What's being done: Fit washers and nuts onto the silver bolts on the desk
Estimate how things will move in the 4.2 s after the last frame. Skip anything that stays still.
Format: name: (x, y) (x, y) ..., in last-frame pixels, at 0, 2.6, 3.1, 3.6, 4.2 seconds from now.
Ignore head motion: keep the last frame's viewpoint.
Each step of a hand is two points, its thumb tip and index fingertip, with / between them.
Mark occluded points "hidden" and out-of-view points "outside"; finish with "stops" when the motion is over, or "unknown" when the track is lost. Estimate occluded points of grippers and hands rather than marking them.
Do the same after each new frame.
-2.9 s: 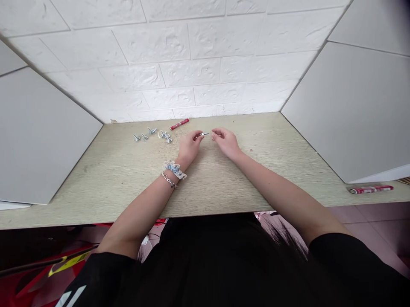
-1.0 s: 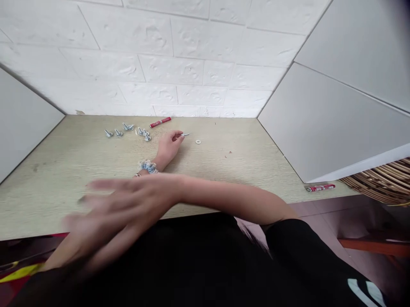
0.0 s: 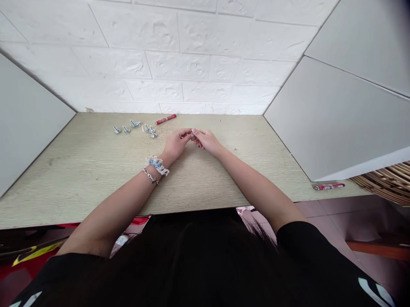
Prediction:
left hand: (194, 135)/(198, 136) (190, 133)/(192, 131) (190, 133)/(192, 131) (190, 134)/(192, 131) (195, 137)/(199, 135)

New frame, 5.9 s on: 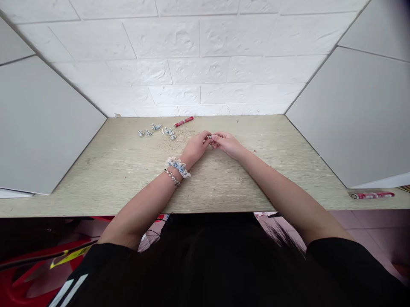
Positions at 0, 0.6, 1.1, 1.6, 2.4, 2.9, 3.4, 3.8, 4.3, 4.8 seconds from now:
right hand: (209, 136)/(210, 139) (210, 130)/(211, 141) (212, 129)/(212, 138) (212, 133)/(216, 136) (214, 135)/(214, 134) (214, 129)/(216, 138) (214, 134)/(213, 137) (215, 131)/(214, 135) stops

